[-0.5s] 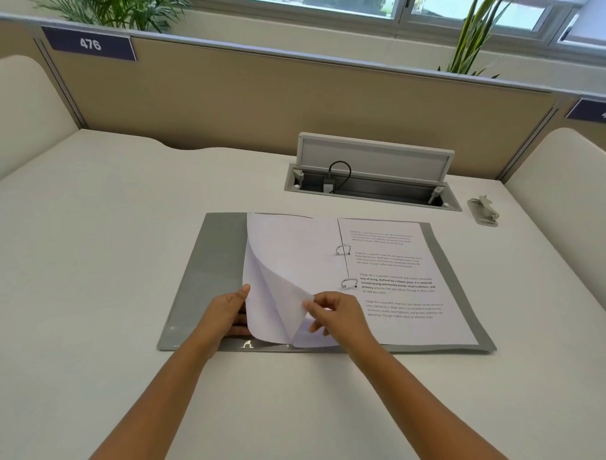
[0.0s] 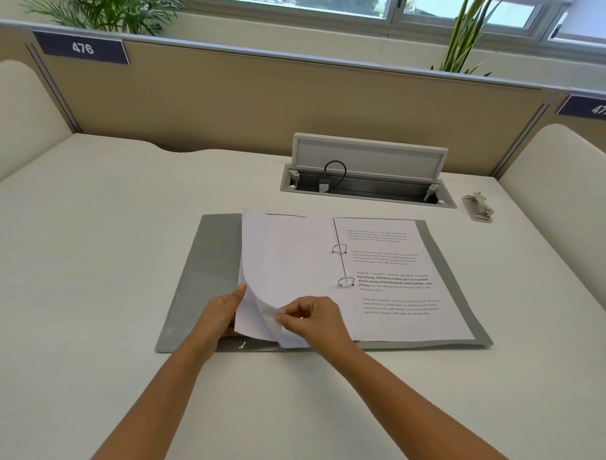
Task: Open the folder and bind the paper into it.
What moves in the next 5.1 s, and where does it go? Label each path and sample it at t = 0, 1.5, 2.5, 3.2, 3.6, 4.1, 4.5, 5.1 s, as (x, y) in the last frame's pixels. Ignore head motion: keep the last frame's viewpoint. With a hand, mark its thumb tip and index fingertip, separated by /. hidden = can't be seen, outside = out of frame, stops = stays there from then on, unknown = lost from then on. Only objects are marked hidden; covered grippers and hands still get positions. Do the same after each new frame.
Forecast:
printed white paper sheet: (294, 275) (294, 271) (398, 277) (398, 277) (398, 277) hidden hidden hidden
printed white paper sheet: hidden hidden (293, 277) (296, 273) (294, 271) (402, 272) (397, 277) (397, 277)
printed white paper sheet: hidden hidden hidden hidden hidden (296, 277) (296, 278) (295, 263)
right hand: (277, 317)/(276, 316) (255, 322)/(257, 313) (458, 319)/(474, 316) (243, 331)/(252, 303) (295, 297)/(299, 298) (473, 324)/(478, 330) (395, 305)/(408, 301) (276, 297)/(280, 298)

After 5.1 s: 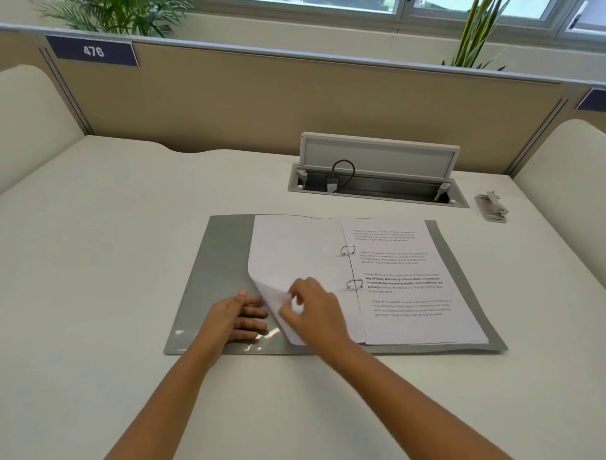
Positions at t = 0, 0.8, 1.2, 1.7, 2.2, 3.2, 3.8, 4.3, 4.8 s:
grey ring binder folder: (332, 284) (332, 284) (321, 286) (311, 277) (324, 262) (356, 264) (269, 210) (240, 186) (230, 174)
printed white paper sheet: (303, 268) (410, 281) (410, 281) (410, 281) (410, 281) hidden hidden hidden hidden
left hand: (246, 290)/(262, 304) (243, 292)/(259, 302) (174, 308)/(160, 310) (128, 262)/(132, 273) (271, 271)/(264, 261) (273, 310)/(275, 279) (183, 255)/(188, 234) (170, 215)/(158, 204) (161, 217)/(155, 191)
right hand: (283, 299)/(288, 300) (482, 336)/(486, 343) (485, 336)/(482, 332) (465, 328)/(460, 322) (441, 320)/(441, 312) (413, 325)/(412, 312) (317, 255)/(317, 240) (274, 226)/(271, 223) (265, 207)/(264, 211)

